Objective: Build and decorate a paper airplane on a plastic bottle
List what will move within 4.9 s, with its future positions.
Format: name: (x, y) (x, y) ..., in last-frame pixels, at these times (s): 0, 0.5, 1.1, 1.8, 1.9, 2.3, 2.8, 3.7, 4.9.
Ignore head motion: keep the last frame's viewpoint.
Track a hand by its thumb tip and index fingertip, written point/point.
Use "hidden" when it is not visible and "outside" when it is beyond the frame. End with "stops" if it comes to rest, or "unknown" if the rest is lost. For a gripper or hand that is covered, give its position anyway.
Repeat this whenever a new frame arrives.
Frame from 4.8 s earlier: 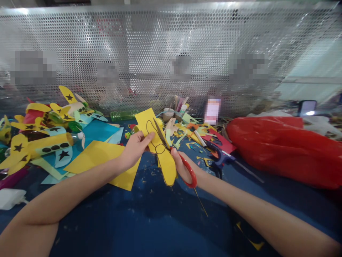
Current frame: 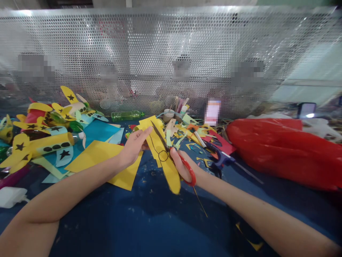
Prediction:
red and yellow scissors: (172, 153) (173, 153) (173, 153) (172, 151) (172, 151) (173, 150) (173, 148) (174, 145) (170, 154)
yellow paper with drawn propeller: (163, 156) (164, 160) (164, 162) (159, 160) (158, 160) (155, 160) (150, 158) (151, 138) (129, 142)
left hand: (155, 128)/(158, 135) (160, 131)/(154, 138) (159, 133)/(156, 140) (157, 131)/(155, 137) (158, 131)/(156, 137) (157, 130)/(156, 136) (157, 130)/(155, 135) (169, 148)/(165, 156) (154, 133)/(152, 149)

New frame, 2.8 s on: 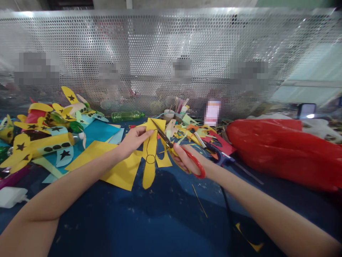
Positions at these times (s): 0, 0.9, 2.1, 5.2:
red and yellow scissors: (173, 148) (174, 146) (170, 155) (171, 151)
yellow paper with drawn propeller: (150, 158) (151, 138) (129, 143) (128, 126)
left hand: (157, 130)/(155, 136) (169, 149)/(165, 156) (154, 134)/(152, 149) (153, 132)/(149, 143)

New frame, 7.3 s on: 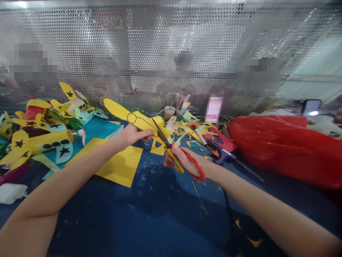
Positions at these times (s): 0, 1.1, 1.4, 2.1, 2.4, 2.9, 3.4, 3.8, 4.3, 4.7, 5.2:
yellow paper with drawn propeller: (131, 118) (134, 118) (135, 117) (135, 118) (136, 118) (137, 118) (138, 118) (142, 116) (145, 117) stops
left hand: (155, 132)/(151, 137) (157, 136)/(153, 139) (157, 137)/(153, 139) (155, 136)/(150, 140) (155, 138)/(150, 141) (153, 133)/(150, 133) (153, 132)/(150, 134) (155, 128)/(153, 129) (159, 131)/(156, 136) (162, 134)/(158, 136) (163, 135)/(160, 136)

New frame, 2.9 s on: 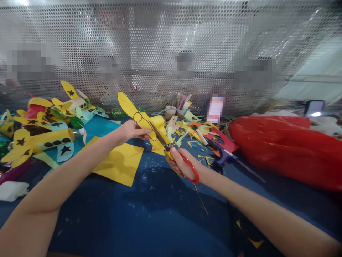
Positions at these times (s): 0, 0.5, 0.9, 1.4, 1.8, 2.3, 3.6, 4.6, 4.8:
yellow paper with drawn propeller: (138, 117) (140, 117) (143, 115) (146, 116) stops
left hand: (154, 133)/(152, 132) (154, 131)/(151, 134) (156, 127)/(154, 129) (160, 130)/(157, 135) (164, 133)/(159, 136) (164, 135)/(161, 136) (161, 132)/(159, 137) (158, 124)/(155, 130) (158, 123)/(155, 129)

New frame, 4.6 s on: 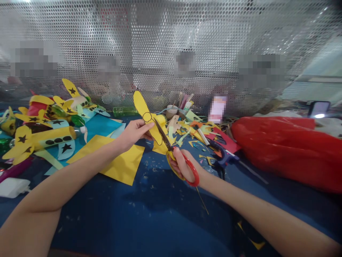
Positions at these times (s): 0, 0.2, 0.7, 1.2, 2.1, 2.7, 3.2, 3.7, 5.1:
yellow paper with drawn propeller: (147, 117) (148, 117) (148, 117) (149, 117) (154, 121) (154, 122) stops
left hand: (160, 123)/(156, 129) (160, 122)/(156, 128) (156, 119)/(154, 127) (158, 122)/(157, 128) (164, 128)/(159, 133) (164, 129)/(161, 134) (164, 128)/(161, 135) (164, 129)/(163, 134) (161, 126)/(158, 133)
right hand: (170, 146)/(177, 165) (170, 146)/(178, 165) (170, 147)/(178, 166) (171, 145)/(171, 165) (175, 145)/(172, 163) (174, 145)/(171, 164) (177, 144)/(171, 164) (174, 145)/(175, 164) (173, 146)/(171, 165)

